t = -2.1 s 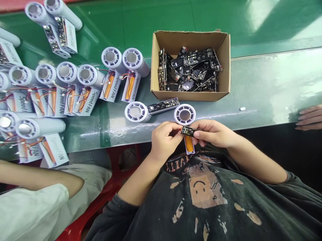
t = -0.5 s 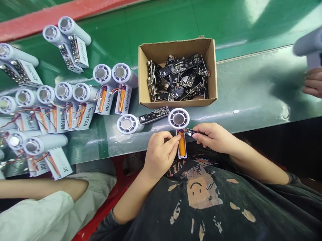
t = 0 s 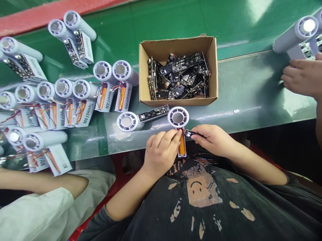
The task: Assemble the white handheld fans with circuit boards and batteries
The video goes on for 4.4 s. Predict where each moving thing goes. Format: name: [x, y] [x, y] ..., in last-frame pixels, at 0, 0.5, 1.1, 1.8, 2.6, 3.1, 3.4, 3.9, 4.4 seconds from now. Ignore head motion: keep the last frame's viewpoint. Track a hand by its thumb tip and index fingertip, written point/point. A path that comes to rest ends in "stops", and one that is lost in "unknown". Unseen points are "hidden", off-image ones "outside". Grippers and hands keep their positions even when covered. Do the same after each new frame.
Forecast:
white handheld fan: [180, 128] [182, 125] [184, 127] [172, 139] [145, 134] [148, 137] [149, 137] [149, 137] [151, 137]
black circuit board: [192, 135] [193, 131] [194, 130] [181, 139] [159, 132] [165, 135] [162, 136] stops
white handheld fan with circuit board: [139, 118] [139, 118] [139, 118] [139, 118] [138, 114] [145, 118] [144, 118] [145, 117] [148, 117]
left hand: [178, 141]/[183, 131] [180, 136]/[183, 130] [174, 131]/[184, 118] [171, 139]/[165, 127] [148, 134]/[137, 117] [150, 139]/[143, 121] [152, 141]/[143, 121] [150, 138]/[147, 128] [150, 138]/[149, 129]
right hand: [192, 136]/[189, 138] [193, 132]/[189, 125] [193, 133]/[190, 130] [182, 141]/[175, 134] [164, 142]/[156, 130] [173, 150]/[162, 140] [169, 143]/[158, 140] [162, 144]/[157, 141] [171, 143]/[159, 138]

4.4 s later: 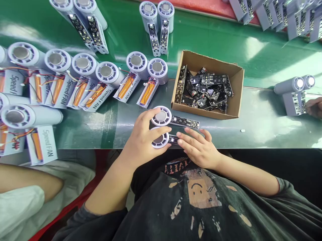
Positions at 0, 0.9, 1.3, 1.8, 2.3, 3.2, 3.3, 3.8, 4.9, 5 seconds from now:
white handheld fan: [168, 139] [168, 139] [168, 138] [170, 141] [223, 150] [253, 105] [255, 106] [254, 105] [258, 106] [258, 106]
black circuit board: [178, 141] [181, 140] [182, 139] [182, 142] [226, 153] [252, 115] [253, 116] [253, 115] [264, 116] [264, 116]
white handheld fan with circuit board: [171, 119] [173, 121] [175, 123] [178, 124] [229, 136] [267, 104] [270, 104] [270, 103] [275, 103] [275, 103]
white handheld fan: [154, 78] [154, 78] [154, 78] [154, 78] [154, 78] [154, 78] [154, 78] [154, 78] [163, 126] [163, 126]
left hand: [166, 140]/[169, 131] [169, 147]/[159, 113] [168, 148]/[161, 115] [170, 147]/[164, 117] [216, 158]/[226, 124] [191, 143]/[200, 128] [172, 147]/[175, 130] [130, 126]/[126, 111] [164, 136]/[164, 119] [166, 133]/[169, 120]
right hand: [184, 148]/[174, 141] [185, 155]/[177, 142] [194, 156]/[181, 143] [190, 147]/[182, 143] [229, 156]/[224, 154] [242, 123]/[248, 112] [242, 124]/[251, 112] [243, 124]/[251, 112] [182, 145]/[182, 132] [187, 142]/[184, 132]

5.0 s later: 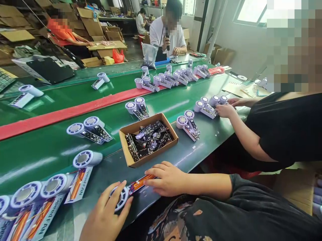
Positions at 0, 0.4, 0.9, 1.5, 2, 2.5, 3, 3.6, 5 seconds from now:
white handheld fan: [128, 191] [130, 193] [138, 189] [146, 184] [147, 177] [146, 180] [146, 189] [142, 192] [150, 189]
black circuit board: hidden hidden hidden hidden [152, 135] [168, 173] [163, 188] [155, 192] [137, 213]
left hand: [127, 198]/[126, 184] [131, 193]/[118, 184] unknown
right hand: [152, 190]/[146, 183] [191, 142]/[192, 131] [191, 134]/[195, 121] [158, 148]/[151, 149] [151, 139]/[153, 138] [171, 170]/[171, 163] [167, 188]/[169, 184] [158, 191]/[162, 189] [157, 184]/[151, 188]

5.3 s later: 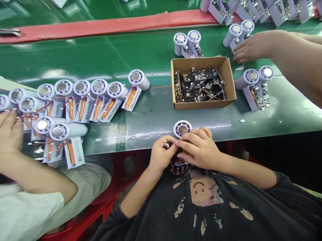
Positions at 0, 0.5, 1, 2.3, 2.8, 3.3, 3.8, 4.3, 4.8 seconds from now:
white handheld fan: [183, 137] [185, 138] [179, 139] [182, 141] [178, 142] stops
black circuit board: [167, 146] [170, 154] [170, 144] [172, 152] [172, 150] [174, 151] [176, 152] [176, 152] [174, 150]
left hand: [180, 142]/[176, 144] [172, 148]/[169, 141] [171, 143]/[174, 139] [174, 154]/[174, 147] [173, 152]/[173, 147] [175, 151]/[173, 146] [180, 151]/[178, 148] [178, 152]/[179, 150] [177, 152]/[175, 148]
right hand: [180, 152]/[177, 145] [184, 139]/[181, 141] [176, 139]/[179, 142] [189, 143]/[187, 145] [178, 147]/[176, 149] [179, 146]/[178, 148] [181, 153]/[185, 155] [181, 149]/[184, 152] [187, 148]/[184, 146]

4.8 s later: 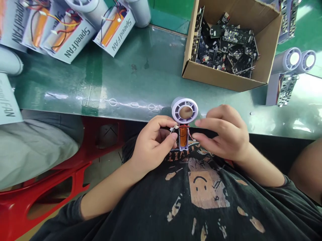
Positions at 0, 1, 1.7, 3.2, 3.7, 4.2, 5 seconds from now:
white handheld fan: [184, 123] [184, 122] [186, 122] [185, 115] [179, 102] [176, 111] [175, 114]
black circuit board: [174, 131] [179, 133] [180, 131] [198, 130] [194, 130] [187, 129] [183, 125]
left hand: [177, 133]/[176, 128] [176, 134]/[179, 127] [176, 133]/[180, 128] [196, 163]/[198, 118] [182, 119]/[191, 111] [174, 115]/[177, 117] [176, 117]/[174, 115]
right hand: [194, 132]/[191, 128] [187, 131]/[184, 135] [188, 127]/[185, 135] [185, 143]/[192, 142] [191, 138]/[179, 143] [187, 137]/[183, 138] [184, 131]/[180, 133]

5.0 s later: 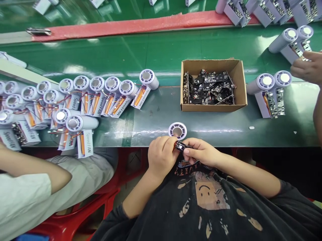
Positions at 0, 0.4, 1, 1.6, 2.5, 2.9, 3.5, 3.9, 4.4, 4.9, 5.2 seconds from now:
white handheld fan: [177, 139] [177, 140] [175, 137] [176, 137] [181, 138] [182, 139] [185, 138] [193, 139] [262, 104] [267, 90] [267, 90]
black circuit board: [183, 147] [184, 149] [183, 145] [184, 143] [195, 143] [191, 142] [193, 141] [199, 140] [262, 112] [268, 110] [268, 110]
white handheld fan: [145, 85] [145, 85] [145, 85] [145, 85] [145, 85] [145, 85] [145, 85] [145, 85] [145, 85] [150, 93] [171, 119]
left hand: [178, 142]/[176, 140] [174, 145]/[180, 142] [171, 143]/[173, 143] [173, 135]/[182, 122] [177, 141]/[178, 124] [177, 140]/[177, 126] [179, 141]/[178, 127] [176, 147]/[165, 120] [144, 121]/[138, 108] [155, 114]/[155, 115] [169, 130]/[178, 122]
right hand: [182, 152]/[183, 153] [182, 151]/[184, 155] [181, 148]/[185, 153] [181, 145]/[186, 150] [194, 143]/[190, 143] [193, 147]/[189, 140] [190, 142]/[188, 139] [198, 144]/[198, 137] [253, 116]/[270, 101] [226, 108]/[222, 101] [212, 93]/[202, 86]

